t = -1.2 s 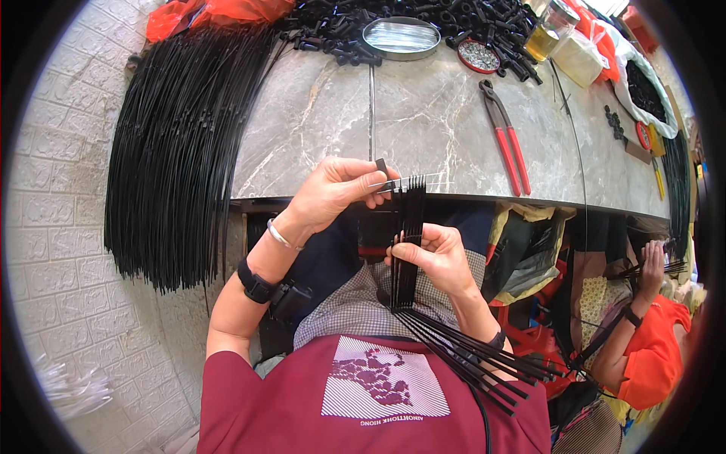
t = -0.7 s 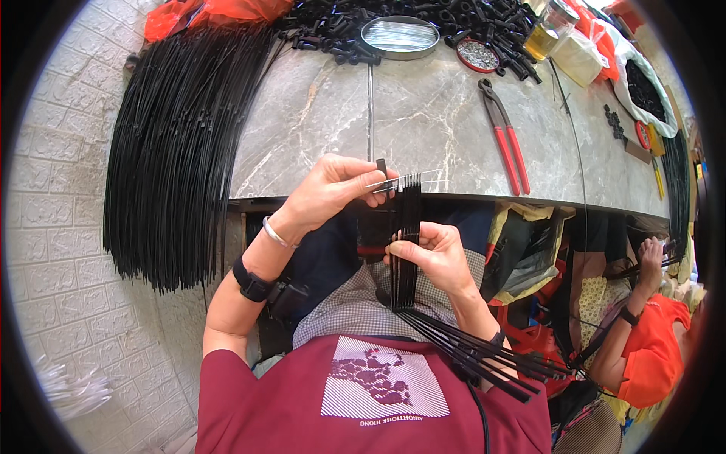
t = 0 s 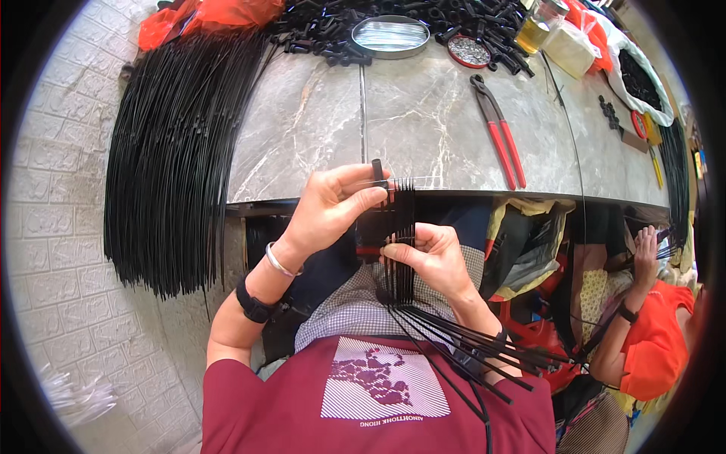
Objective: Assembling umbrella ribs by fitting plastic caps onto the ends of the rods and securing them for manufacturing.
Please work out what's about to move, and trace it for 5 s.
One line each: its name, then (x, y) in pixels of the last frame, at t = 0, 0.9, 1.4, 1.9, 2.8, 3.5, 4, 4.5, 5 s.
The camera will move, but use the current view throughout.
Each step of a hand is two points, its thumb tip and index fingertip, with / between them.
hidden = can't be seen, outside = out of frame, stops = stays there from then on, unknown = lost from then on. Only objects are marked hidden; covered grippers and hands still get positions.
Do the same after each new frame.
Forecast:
bundle of black umbrella ribs threaded on wire: (400, 267) (400, 272) (399, 272) (395, 274) (396, 277) (390, 280) (405, 258) (402, 297) (411, 228)
black plastic runner tube: (378, 173) (380, 180) (377, 179) (376, 184) (372, 195) (368, 203) (397, 202) (392, 268) (448, 150)
left hand: (380, 193)/(387, 174) (380, 200)/(386, 182) (377, 198)/(386, 184) (374, 203)/(380, 178) (366, 211)/(378, 191) (364, 219)/(380, 200) (392, 213)/(402, 205) (384, 283)/(405, 271) (414, 191)/(423, 138)
right hand: (388, 250)/(385, 243) (388, 255)/(384, 250) (385, 254)/(384, 251) (383, 258)/(381, 253) (387, 235)/(377, 231) (383, 239)/(377, 237) (405, 235)/(379, 226) (392, 283)/(384, 270) (429, 201)/(419, 176)

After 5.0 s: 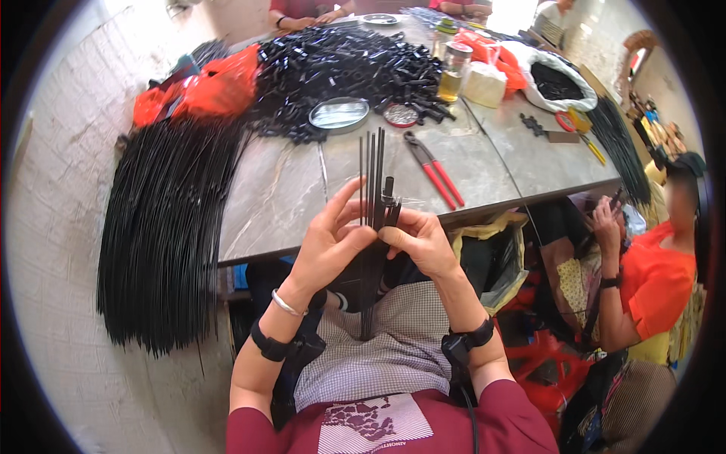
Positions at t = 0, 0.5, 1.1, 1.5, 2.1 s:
bundle of black umbrella ribs threaded on wire: (372, 255) (340, 264) (342, 271) (338, 280) (325, 285)
black plastic runner tube: (388, 190) (354, 206) (356, 215) (345, 222) (317, 230)
left hand: (365, 219)/(366, 184) (332, 219)/(340, 207) (333, 223)/(340, 207) (334, 243)/(334, 212) (318, 257)/(319, 227)
right hand: (382, 231)/(371, 216) (351, 254)/(342, 235) (353, 262)/(344, 246) (345, 267)/(336, 251) (330, 270)/(326, 260)

